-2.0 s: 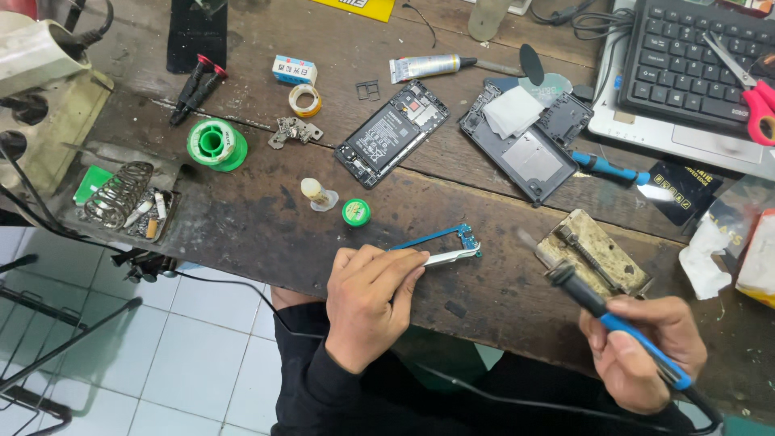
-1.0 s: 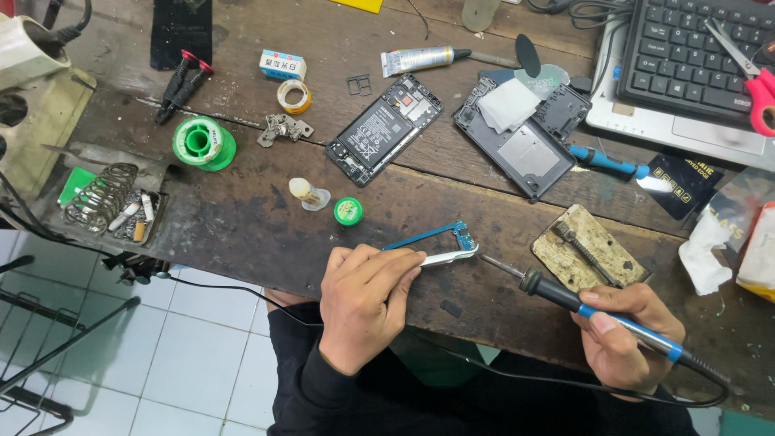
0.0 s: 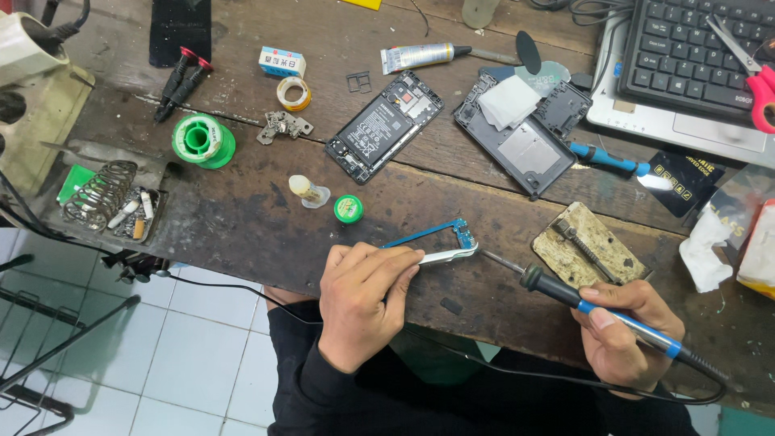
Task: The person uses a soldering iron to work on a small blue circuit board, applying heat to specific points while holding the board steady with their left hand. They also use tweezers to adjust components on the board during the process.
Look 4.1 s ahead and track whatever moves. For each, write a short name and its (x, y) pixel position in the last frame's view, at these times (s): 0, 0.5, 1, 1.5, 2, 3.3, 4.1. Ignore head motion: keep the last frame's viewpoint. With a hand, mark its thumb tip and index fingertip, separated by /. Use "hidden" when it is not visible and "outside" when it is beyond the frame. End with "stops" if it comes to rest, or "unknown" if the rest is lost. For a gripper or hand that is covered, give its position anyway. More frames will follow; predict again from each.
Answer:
blue and black soldering iron: (576, 300) (559, 329) (544, 332) (543, 332) (539, 333) stops
left hand: (415, 260)/(421, 256) (401, 256)/(410, 248) stops
right hand: (596, 315)/(588, 301) (576, 346)/(575, 337) (553, 351)/(554, 335) (551, 349)/(551, 333) (544, 351)/(544, 337) (540, 355)/(538, 341) (538, 355)/(537, 341)

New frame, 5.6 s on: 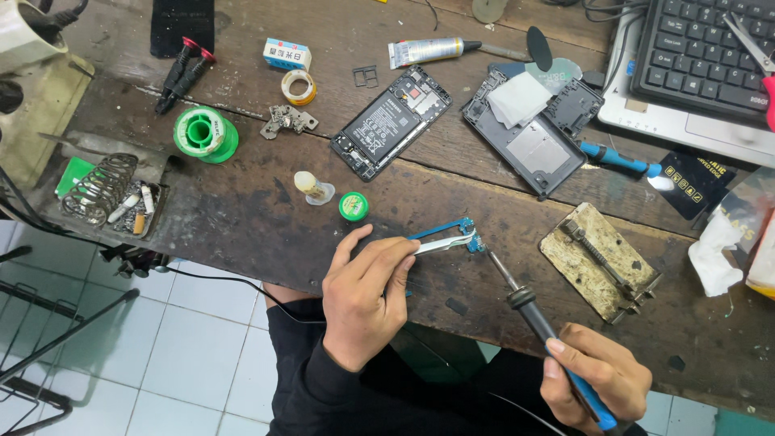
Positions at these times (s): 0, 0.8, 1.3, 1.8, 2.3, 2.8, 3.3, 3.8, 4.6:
blue and black soldering iron: (546, 337) (545, 336) (546, 330) (547, 327) (604, 291) (605, 257) (598, 254) stops
right hand: (549, 355)/(547, 342) (549, 356)/(548, 343) (548, 342)/(557, 325) (545, 342)/(549, 329) (625, 297)/(613, 291) (630, 265)/(609, 243) (625, 265)/(606, 243) stops

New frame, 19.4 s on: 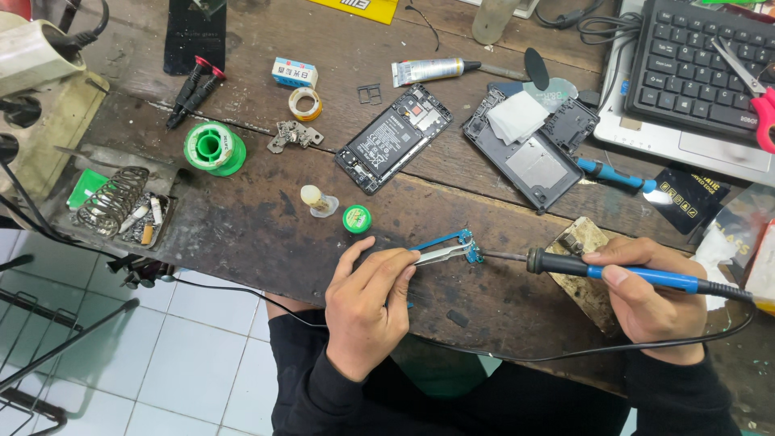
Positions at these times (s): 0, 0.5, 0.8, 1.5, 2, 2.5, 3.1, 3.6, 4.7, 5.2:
blue and black soldering iron: (590, 268) (590, 268) (596, 270) (567, 338) (563, 335) (561, 336) (561, 335) (570, 337) (572, 326) (571, 328)
right hand: (610, 273)/(594, 260) (609, 273)/(592, 260) (619, 279)/(605, 261) (582, 353)/(579, 336) (577, 348)/(572, 330) (577, 349)/(572, 329) (576, 348)/(574, 327) (586, 352)/(588, 322) (584, 338)/(580, 314) (582, 340)/(580, 320)

